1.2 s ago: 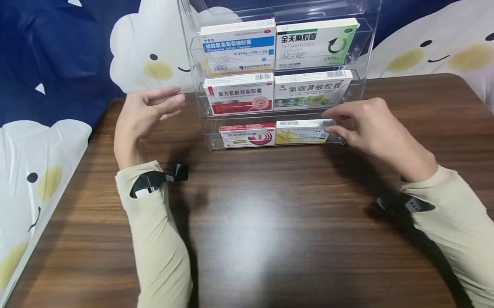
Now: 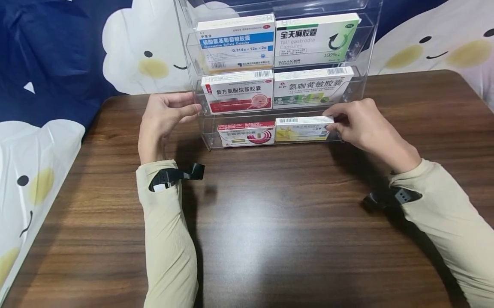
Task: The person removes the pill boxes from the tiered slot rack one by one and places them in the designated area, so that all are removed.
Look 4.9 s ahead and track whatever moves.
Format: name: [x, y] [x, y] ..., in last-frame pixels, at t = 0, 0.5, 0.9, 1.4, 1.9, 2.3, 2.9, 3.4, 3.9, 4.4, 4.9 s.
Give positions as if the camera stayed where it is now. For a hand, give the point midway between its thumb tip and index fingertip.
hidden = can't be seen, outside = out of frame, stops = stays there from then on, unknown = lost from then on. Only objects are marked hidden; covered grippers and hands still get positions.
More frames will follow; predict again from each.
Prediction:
yellow and white pill box: [304, 129] [306, 122] [312, 106] [308, 139] [306, 154] [305, 157] stops
right hand: [330, 122] [334, 116] [345, 107] [339, 130] [333, 143] [330, 145] [311, 165] [310, 162] [301, 136] [279, 130] [277, 132]

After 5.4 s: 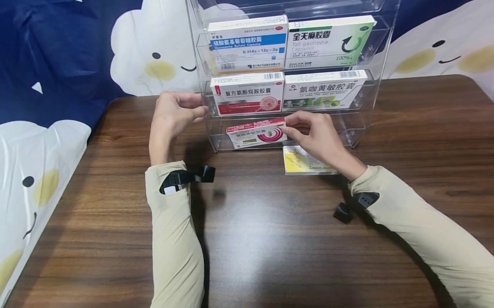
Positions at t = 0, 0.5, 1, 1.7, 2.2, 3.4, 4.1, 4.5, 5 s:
small white pill box with magenta rings: [257, 133] [260, 130] [261, 128] [254, 162] [254, 167] [258, 161] stops
white pill box with green cartoon strip: [323, 91] [323, 91] [323, 91] [323, 91] [323, 91] [323, 91] [320, 91] [321, 91] [328, 80]
right hand: [288, 127] [291, 121] [294, 121] [282, 149] [269, 181] [293, 141] [357, 77] [361, 77] [373, 69]

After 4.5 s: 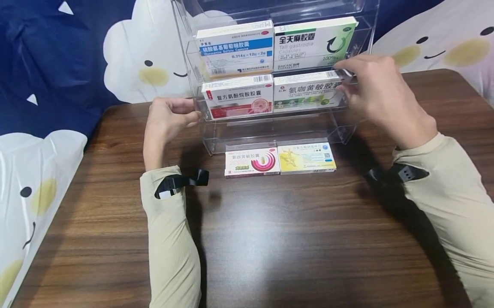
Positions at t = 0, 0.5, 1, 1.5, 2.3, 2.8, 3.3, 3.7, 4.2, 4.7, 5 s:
white pill box with green cartoon strip: [310, 91] [316, 80] [329, 87] [337, 99] [323, 159] [320, 181] [321, 187] stops
right hand: [347, 76] [357, 68] [375, 82] [385, 102] [361, 149] [352, 168] [352, 174] [353, 166] [324, 198] stops

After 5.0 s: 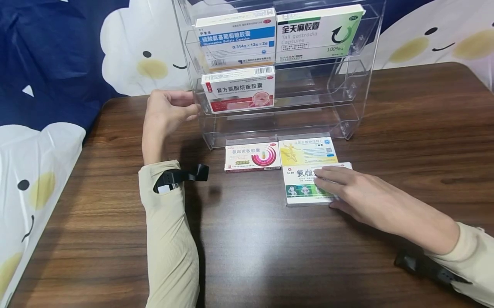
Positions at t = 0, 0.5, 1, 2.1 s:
right hand: [327, 194] [319, 132] [283, 87] [284, 81]

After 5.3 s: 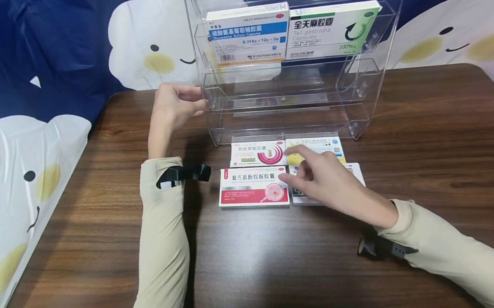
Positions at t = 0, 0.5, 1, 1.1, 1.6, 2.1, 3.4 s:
right hand: [285, 169] [267, 203] [277, 196] [277, 196] [283, 158] [378, 7] unknown

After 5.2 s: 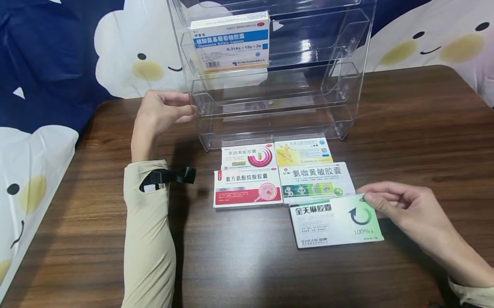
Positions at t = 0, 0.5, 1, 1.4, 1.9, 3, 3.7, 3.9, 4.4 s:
white and green pill box with circular arrow: [337, 221] [329, 231] [329, 232] [329, 232] [327, 229] [326, 222] stops
right hand: [368, 195] [348, 227] [332, 245] [332, 244] [329, 240] [327, 234] stops

